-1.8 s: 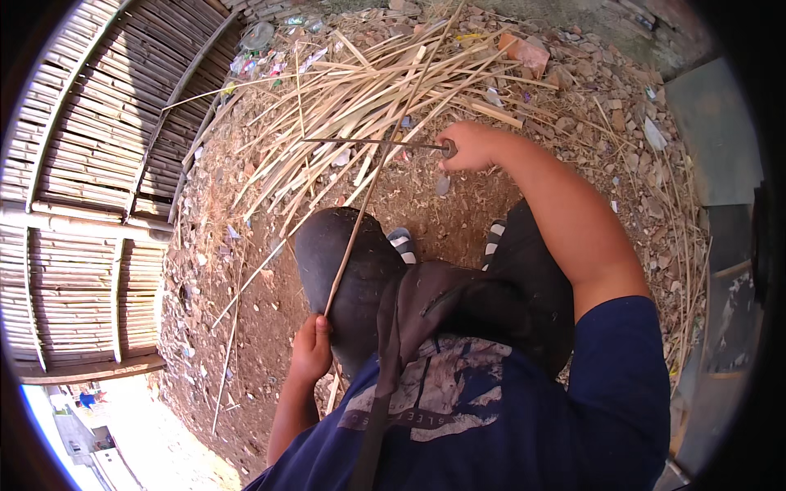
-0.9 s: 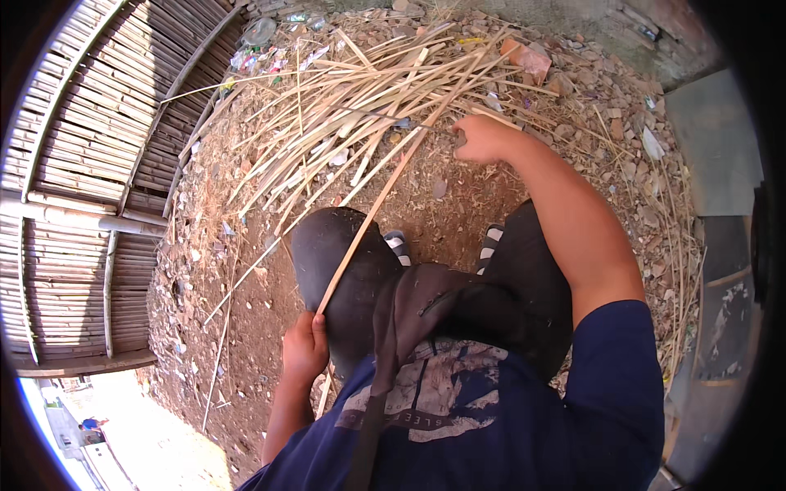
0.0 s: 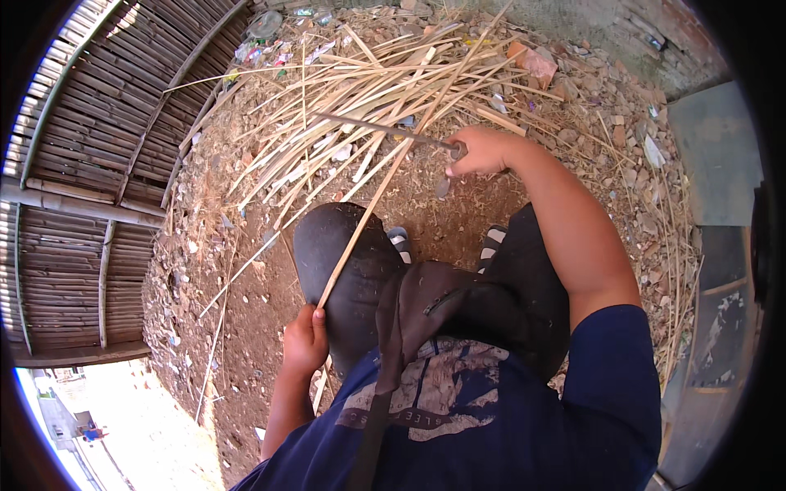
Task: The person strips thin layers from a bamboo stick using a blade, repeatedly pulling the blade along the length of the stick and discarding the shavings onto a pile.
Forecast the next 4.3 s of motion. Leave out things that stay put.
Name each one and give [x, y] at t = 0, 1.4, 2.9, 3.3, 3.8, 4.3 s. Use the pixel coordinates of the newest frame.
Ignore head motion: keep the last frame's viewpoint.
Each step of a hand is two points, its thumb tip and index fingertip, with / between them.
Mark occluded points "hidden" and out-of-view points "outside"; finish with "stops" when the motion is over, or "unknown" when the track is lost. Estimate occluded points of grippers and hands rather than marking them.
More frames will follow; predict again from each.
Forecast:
long machete blade: [391, 130] [376, 141] [370, 171] [384, 145] [369, 179] [362, 185]
thin bamboo strip: [395, 166] [392, 166] [385, 144] [392, 150] [388, 159] [394, 172]
left hand: [320, 310]/[317, 322] [318, 307]/[316, 321] [313, 306]/[313, 325] [315, 322]/[317, 342] [311, 321]/[315, 345] [309, 327]/[311, 350]
right hand: [452, 178]/[453, 159] [443, 174]/[442, 160] [436, 186]/[432, 169] [445, 170]/[444, 153] [442, 185]/[431, 172] [435, 186]/[429, 174]

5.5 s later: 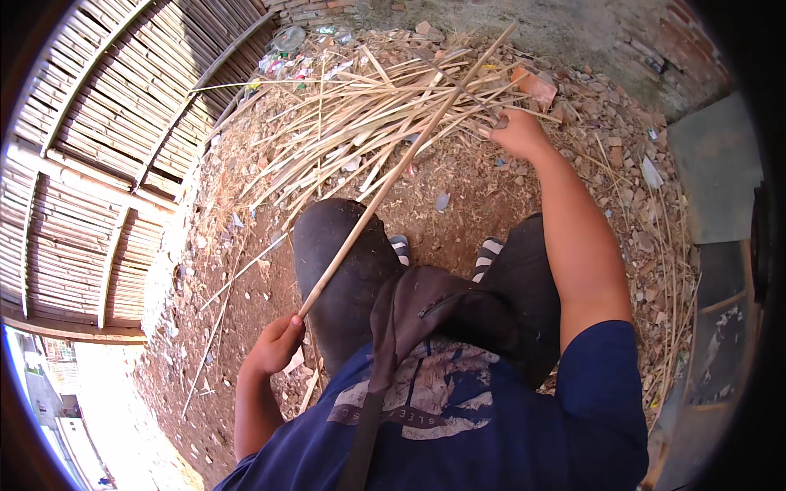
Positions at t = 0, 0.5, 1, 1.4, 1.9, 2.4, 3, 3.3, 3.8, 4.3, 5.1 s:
long machete blade: [461, 88] [568, 69] [566, 70] [597, 67] [588, 94] [566, 90] [578, 112] [582, 120] [570, 114] [422, 86] [366, 167]
thin bamboo strip: [405, 160] [310, 134] hidden hidden hidden hidden hidden hidden hidden hidden hidden
thin bamboo strip: hidden [300, 312] [300, 312] [308, 305] [303, 303] [277, 333] [305, 300] [299, 282] [288, 245] [318, 135] [426, 124]
left hand: [299, 316]/[301, 338] [260, 191]/[249, 192] [285, 234]/[279, 240] [321, 320]/[311, 325] [312, 322]/[310, 328] [292, 355]/[281, 354] [305, 316]/[302, 316] [314, 281]/[309, 276] [281, 261]/[276, 269] [296, 218]/[309, 228] [380, 210]/[379, 229]
right hand: [494, 134]/[501, 120] [539, 89]/[543, 96] [543, 91]/[553, 102] [578, 94]/[584, 101] [571, 108]/[576, 119] [549, 107]/[557, 119] [559, 129]/[563, 137] [563, 135]/[570, 147] [560, 132]/[565, 139] [473, 135]/[485, 126] [437, 173]/[438, 161]

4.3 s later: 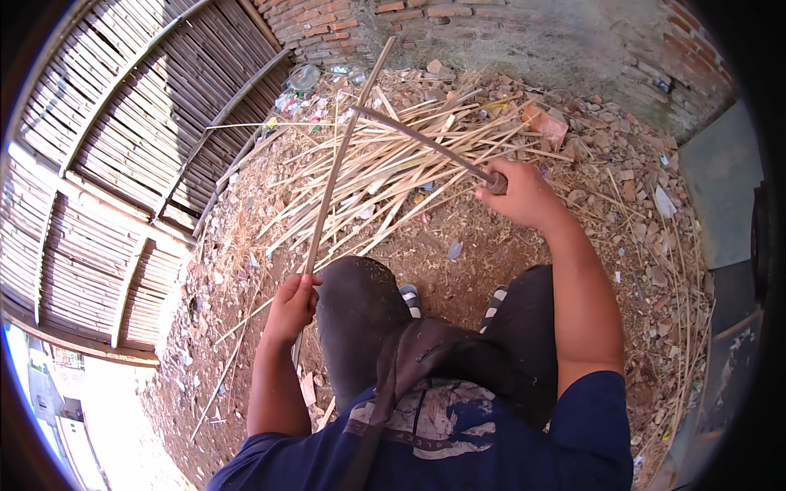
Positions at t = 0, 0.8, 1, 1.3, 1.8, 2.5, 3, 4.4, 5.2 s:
long machete blade: [430, 145] [374, 231] [406, 172] [397, 190] [426, 152] [398, 214] [401, 218] [433, 160] [415, 185]
thin bamboo strip: [324, 209] [429, 205] [437, 211] [423, 203] [415, 198] [415, 223] [415, 217] [419, 203] [417, 206]
left hand: [306, 276]/[319, 285] [387, 275]/[387, 294] [391, 284]/[390, 302] [381, 281]/[377, 298] [377, 296]/[358, 301] [381, 304]/[359, 305] [373, 309]/[353, 311] [366, 303]/[352, 307] [370, 303]/[353, 308]
right hand: [480, 197]/[493, 184] [445, 235]/[446, 222] [464, 211]/[465, 199] [464, 220]/[462, 210] [475, 202]/[475, 189] [464, 233]/[466, 215] [466, 226]/[472, 211] [479, 206]/[487, 195] [467, 221]/[472, 207]

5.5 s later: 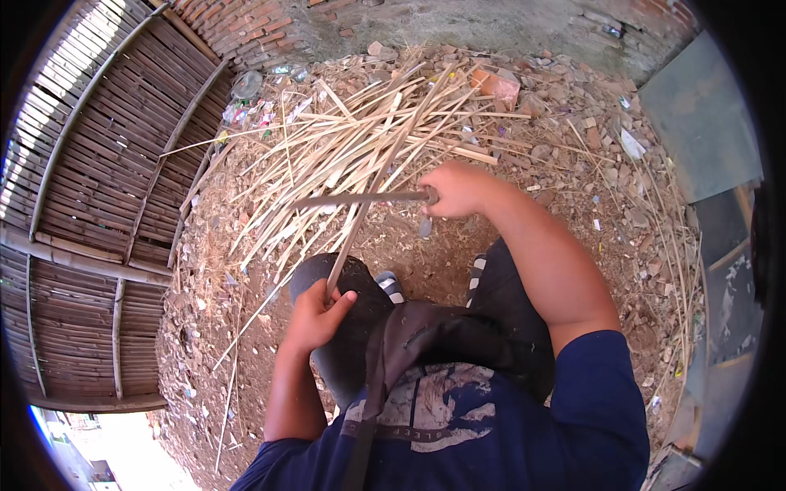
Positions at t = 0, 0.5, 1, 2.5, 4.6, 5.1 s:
long machete blade: [366, 198] [368, 188] [358, 196] [358, 189] [506, 138] [491, 146]
left hand: [353, 295]/[334, 306] [357, 295]/[336, 304] [357, 295]/[335, 304] [349, 296]/[333, 304] [295, 301]/[280, 296] [292, 302]/[282, 293]
right hand: [429, 215]/[430, 197] [429, 214]/[428, 193] [419, 224]/[416, 199] [417, 213]/[420, 197] [523, 178]/[534, 177] [512, 182]/[523, 179]

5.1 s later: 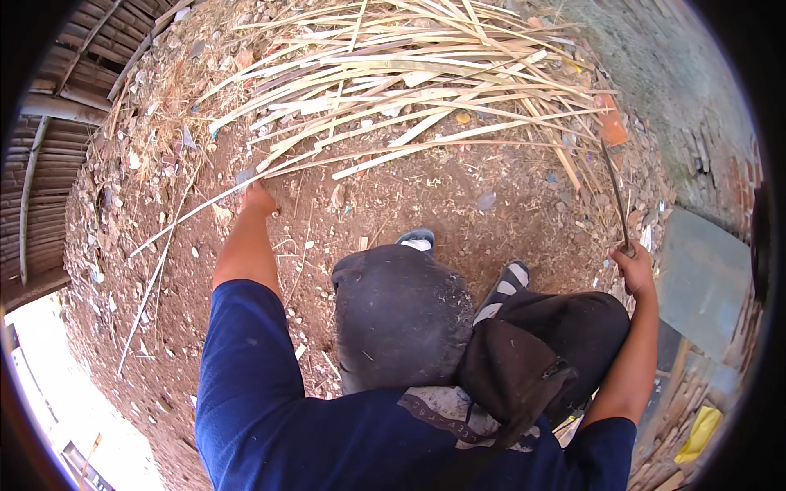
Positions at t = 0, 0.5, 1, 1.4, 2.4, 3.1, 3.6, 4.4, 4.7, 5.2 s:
long machete blade: [618, 206] [612, 204] [609, 204] [605, 197] [626, 205] [701, 212] [661, 189] [527, 222] [503, 235] [509, 205]
thin bamboo strip: [424, 145] [419, 152] [422, 163] [435, 177] [525, 254] [560, 298] [638, 288] [605, 268] [595, 270] [595, 269]
pale bamboo strip: [224, 195] [223, 197] [222, 211] [237, 223] [317, 432] stops
left hand: [264, 197]/[252, 179] [261, 191]/[256, 180] [258, 204]/[253, 198] [255, 208]/[253, 205] [542, 298]/[523, 286] [352, 374]/[336, 372] [380, 370]/[360, 368] [381, 369]/[363, 374] [382, 371]/[363, 373] [391, 372]/[368, 375]
right hand: [612, 251]/[619, 256] [608, 253]/[617, 257] [607, 255]/[614, 254] [604, 252]/[615, 244] [592, 294]/[586, 270] [659, 255]/[650, 244] [629, 258]/[629, 243] [558, 275]/[562, 255] [549, 275]/[551, 253] [543, 267]/[546, 237]

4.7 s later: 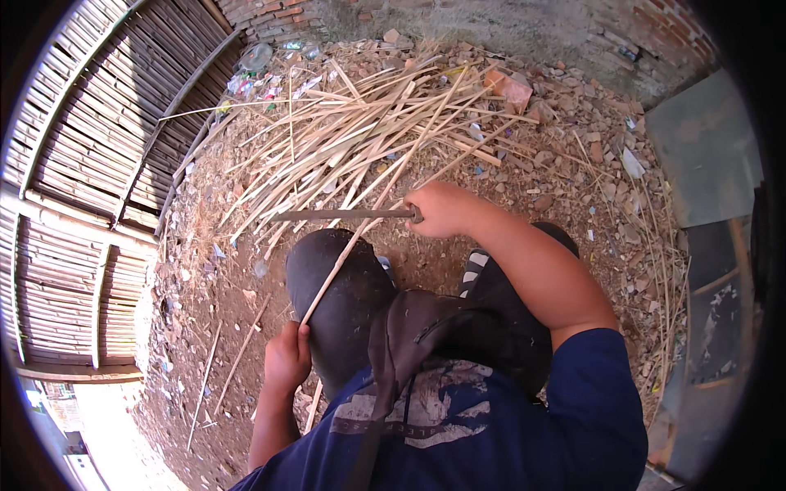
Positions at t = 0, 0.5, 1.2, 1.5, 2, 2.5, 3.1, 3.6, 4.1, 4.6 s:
long machete blade: [350, 215] [349, 197] [352, 249] [393, 148] [394, 136] [403, 131] [392, 148] [399, 134] [398, 141] [400, 144]
thin bamboo strip: [387, 190] [390, 190] [387, 193] [386, 190] [371, 189] [370, 187] [379, 184] [380, 182] [380, 182] [387, 182]
left hand: [305, 328]/[299, 336] [306, 324]/[300, 334] [304, 322]/[297, 335] [304, 320]/[301, 335] [297, 317]/[302, 335] [300, 314]/[296, 328] [300, 314]/[294, 325] stops
right hand: [416, 226]/[417, 211] [410, 223]/[411, 204] [412, 243]/[409, 221] [436, 192]/[446, 178] [430, 187]/[440, 172] [432, 185]/[441, 165] [436, 195]/[442, 175] [440, 189]/[449, 170] [439, 191]/[449, 172] [436, 196]/[444, 178]

